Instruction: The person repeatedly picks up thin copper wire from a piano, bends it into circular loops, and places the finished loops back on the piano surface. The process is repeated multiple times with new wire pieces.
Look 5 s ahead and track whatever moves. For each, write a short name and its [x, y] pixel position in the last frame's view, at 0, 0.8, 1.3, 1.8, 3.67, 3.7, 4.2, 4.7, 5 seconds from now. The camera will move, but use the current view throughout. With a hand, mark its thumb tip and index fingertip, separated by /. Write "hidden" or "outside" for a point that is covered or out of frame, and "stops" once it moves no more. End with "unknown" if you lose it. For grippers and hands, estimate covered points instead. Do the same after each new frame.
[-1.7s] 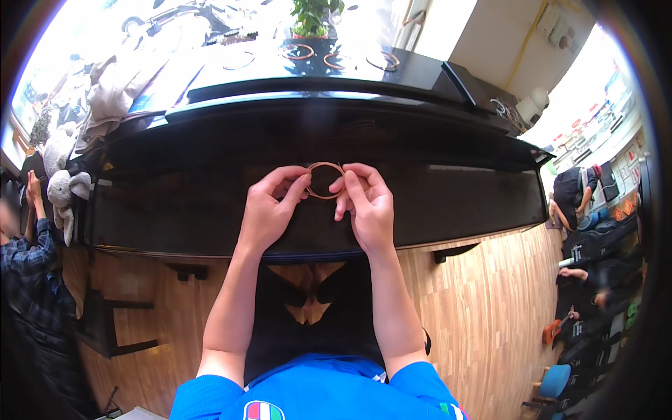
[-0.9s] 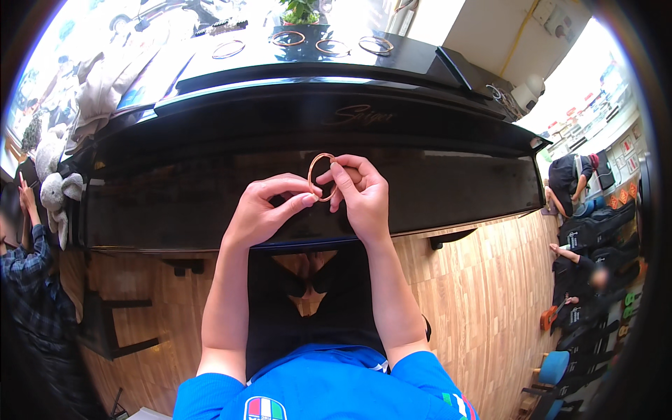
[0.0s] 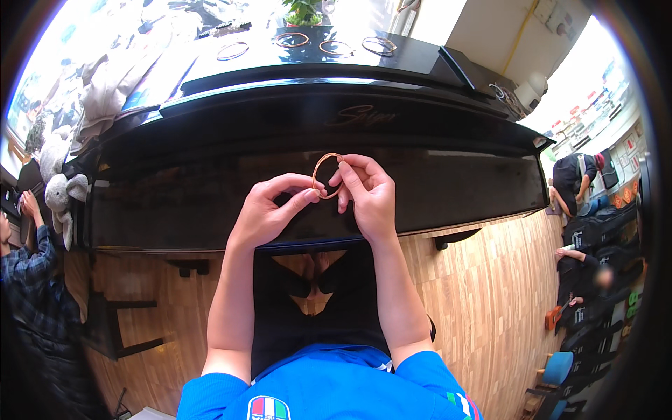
thick copper wire: [329, 175] [320, 179] [326, 175] [319, 174] [314, 173] stops
left hand: [314, 192]/[318, 184] [308, 182]/[307, 174] [307, 178]/[309, 169] [302, 175]/[305, 164] [300, 177]/[299, 160] [300, 176]/[298, 159] [301, 175]/[297, 165] [301, 181]/[293, 150] [307, 190]/[296, 149]
right hand: [345, 165]/[340, 160] [334, 180]/[329, 176] [343, 171]/[341, 161] [339, 172]/[336, 164] [328, 188]/[329, 162] [327, 190]/[328, 163] [333, 180]/[326, 174] [335, 181]/[329, 165] [333, 183]/[332, 174]

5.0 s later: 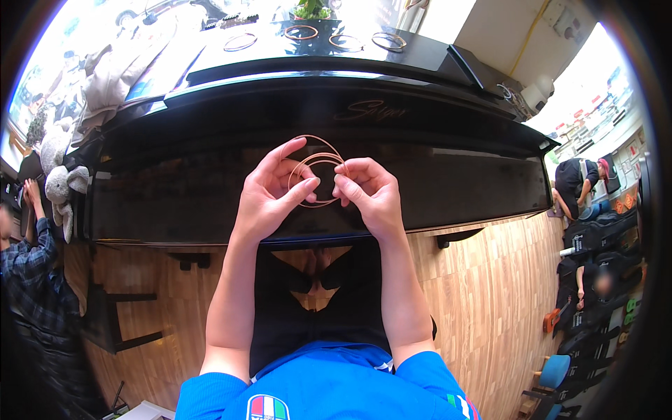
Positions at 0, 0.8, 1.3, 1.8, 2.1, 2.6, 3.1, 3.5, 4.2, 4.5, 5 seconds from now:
thick copper wire: [317, 171] [324, 199] [328, 200] [324, 196] [349, 209] [323, 207] [327, 159] [368, 206] [320, 262] [311, 279] [284, 296]
left hand: [314, 185]/[304, 143] [322, 211]/[327, 199] [320, 209]/[329, 178] [310, 191]/[322, 175] [306, 183]/[316, 202] [298, 178]/[309, 204] [310, 201]/[308, 201] [309, 306]/[329, 227] [143, 253]/[155, 255] [143, 283]/[152, 284] [270, 322]/[237, 257]
right hand: [340, 179]/[339, 169] [341, 187]/[350, 180] [343, 184]/[345, 184] [343, 189]/[342, 183] [342, 188]/[341, 184] [360, 177]/[349, 193] [362, 165]/[351, 178] [425, 184]/[409, 190] [456, 253]/[454, 256] [508, 241]/[511, 243] [322, 275]/[323, 268]

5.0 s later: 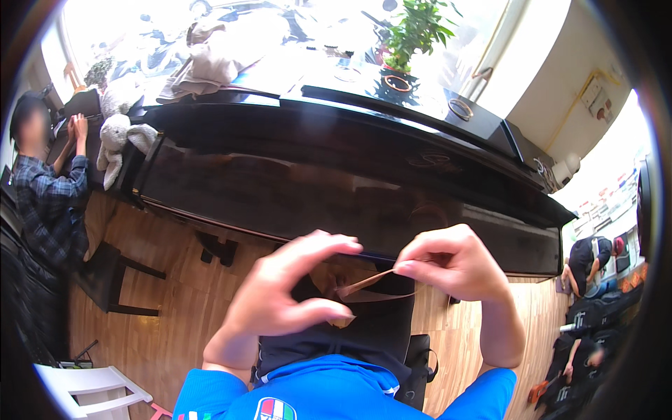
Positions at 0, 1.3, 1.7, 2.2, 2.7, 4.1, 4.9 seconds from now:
thick copper wire: [365, 283] [262, 136] [270, 130] [284, 132] [318, 121] [319, 131] [319, 131]
left hand: [352, 301]/[347, 241] [279, 80]/[273, 78] [299, 73]/[291, 73] [299, 85]/[298, 82] [302, 85]/[301, 82] [315, 63]/[298, 59] [469, 102]/[462, 97]
right hand: [403, 270]/[403, 266] [421, 73]/[425, 72] [429, 73]/[435, 71] [440, 81]/[439, 78] [434, 74]/[440, 73] [435, 197]/[432, 195] [435, 196]/[434, 194]

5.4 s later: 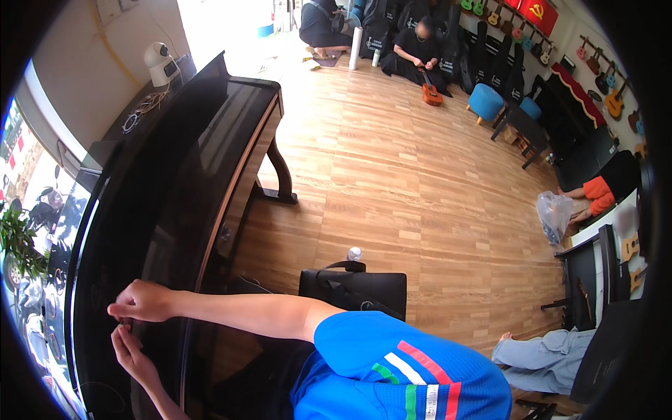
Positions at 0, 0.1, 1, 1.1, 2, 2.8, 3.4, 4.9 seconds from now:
thin brassy copper wire: [124, 323] [124, 343] [133, 361] [133, 365] [134, 354] [136, 355] [134, 346] [142, 350]
left hand: [122, 331]/[127, 328] [114, 341]/[120, 335] [118, 362]/[121, 354] [118, 368]/[120, 358] [121, 359]/[124, 353] [120, 359]/[123, 350] [120, 359]/[121, 351] [122, 353]/[118, 346]
right hand: [113, 312]/[126, 318] [115, 337]/[124, 337] [119, 354]/[129, 354] [117, 356]/[128, 361] [128, 354]/[125, 344] [128, 351]/[119, 344] [123, 332]/[120, 330] [127, 342]/[118, 327]

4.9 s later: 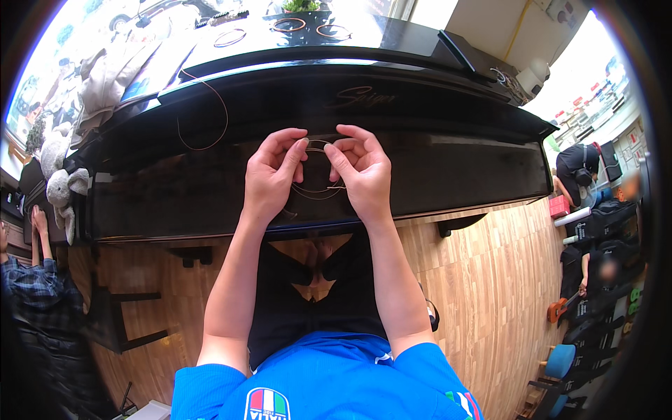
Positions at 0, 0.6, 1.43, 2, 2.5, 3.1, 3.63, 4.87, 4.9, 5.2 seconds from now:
thin brassy copper wire: [317, 168] [324, 151] [329, 223] [373, 190] [398, 192] [368, 194] [336, 140] [385, 189] [388, 185] [397, 238]
left hand: [304, 143]/[305, 135] [316, 153]/[322, 153] [217, 219]/[224, 226] [173, 202]/[180, 213] [161, 210]/[167, 215] [357, 248]/[369, 241] [186, 225]/[198, 242] [344, 212]/[348, 218] [338, 214]/[341, 220] [247, 264]/[257, 255]
right hand: [329, 150]/[336, 132] [333, 150]/[331, 143] [450, 219]/[446, 222] [499, 191]/[489, 193] [526, 191]/[515, 188] [416, 177]/[406, 177] [486, 148]/[478, 159] [429, 186]/[421, 202] [441, 178]/[435, 194] [534, 216]/[530, 222]

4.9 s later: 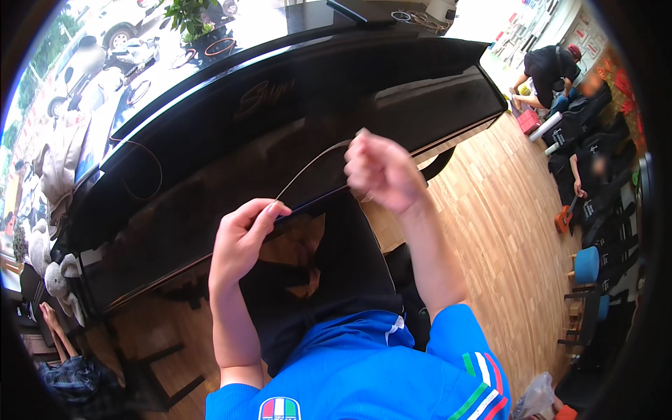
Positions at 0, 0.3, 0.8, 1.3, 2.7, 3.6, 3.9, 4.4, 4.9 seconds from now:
thin brassy copper wire: [313, 163] [345, 209] [237, 240] [272, 268] [294, 240] [292, 212] [294, 245] [294, 288] [278, 234]
left hand: [277, 207]/[285, 212] [219, 282]/[225, 271] [138, 362]/[147, 365] [292, 276]/[297, 266] [295, 270]/[292, 264] [294, 266]/[299, 260] [283, 280]/[281, 274] [277, 280]/[285, 283] [301, 279]/[299, 278]
right hand: [365, 135]/[364, 152] [493, 136]/[490, 144] [367, 211]/[363, 215] [299, 281]/[291, 272] [292, 264]/[299, 259] [286, 249]/[278, 233] [292, 268]/[305, 266] [312, 289]/[312, 306] [274, 270]/[268, 256]

